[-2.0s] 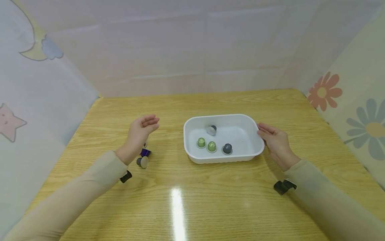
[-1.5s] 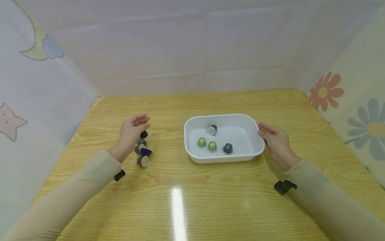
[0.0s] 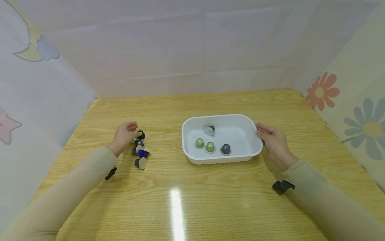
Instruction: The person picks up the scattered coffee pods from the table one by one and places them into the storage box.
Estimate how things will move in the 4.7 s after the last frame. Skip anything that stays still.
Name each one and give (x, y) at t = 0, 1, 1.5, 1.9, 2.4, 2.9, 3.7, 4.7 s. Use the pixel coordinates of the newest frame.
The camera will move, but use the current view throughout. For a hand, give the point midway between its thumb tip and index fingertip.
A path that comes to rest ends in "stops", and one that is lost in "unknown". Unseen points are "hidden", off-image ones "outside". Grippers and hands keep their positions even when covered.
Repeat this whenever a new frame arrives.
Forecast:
black coffee pod: (141, 135) (139, 131) (146, 129) (151, 132) (158, 131) (168, 130) (180, 128) (192, 127)
left hand: (141, 127) (142, 125) (149, 124) (154, 125) (162, 125) (172, 124) (185, 122) (198, 121)

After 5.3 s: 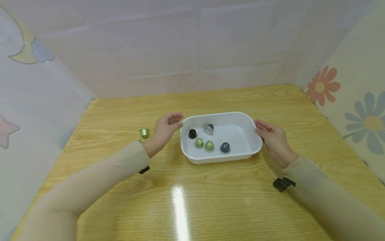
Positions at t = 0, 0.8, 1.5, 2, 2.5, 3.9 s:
green coffee pod: (144, 133) (144, 133) (144, 133) (144, 133) (144, 132) (152, 128)
left hand: (186, 119) (157, 121) (146, 125) (149, 128) (151, 130) (159, 127)

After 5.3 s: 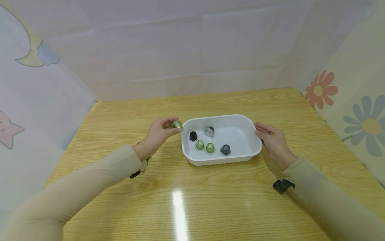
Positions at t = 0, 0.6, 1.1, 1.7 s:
green coffee pod: (177, 125) (190, 127) (198, 127) (209, 128)
left hand: (184, 124) (197, 126) (206, 127) (217, 128)

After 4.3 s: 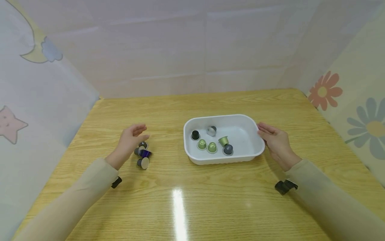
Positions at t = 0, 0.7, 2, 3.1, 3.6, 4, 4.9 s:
dark gray coffee pod: (143, 145) (144, 145) (151, 137) (168, 133) (177, 129) (184, 130) (202, 129)
left hand: (150, 130) (147, 138) (154, 130) (173, 127) (182, 123) (189, 124) (206, 124)

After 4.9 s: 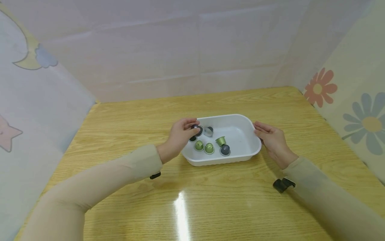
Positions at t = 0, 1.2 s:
dark gray coffee pod: (198, 131) (223, 134)
left hand: (202, 125) (229, 129)

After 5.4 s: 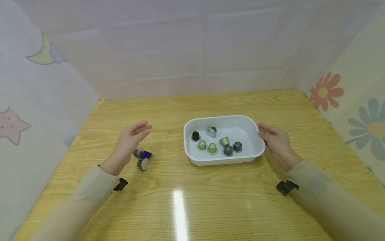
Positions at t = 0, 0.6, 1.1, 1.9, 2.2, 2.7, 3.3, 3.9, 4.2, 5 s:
dark gray coffee pod: (138, 153) (138, 153) (138, 151) (137, 142) (143, 140) (154, 141) (162, 141) (169, 139) (174, 141) (186, 141)
left hand: (151, 125) (146, 134) (146, 144) (145, 139) (150, 139) (160, 139) (169, 140) (176, 139) (181, 141) (194, 141)

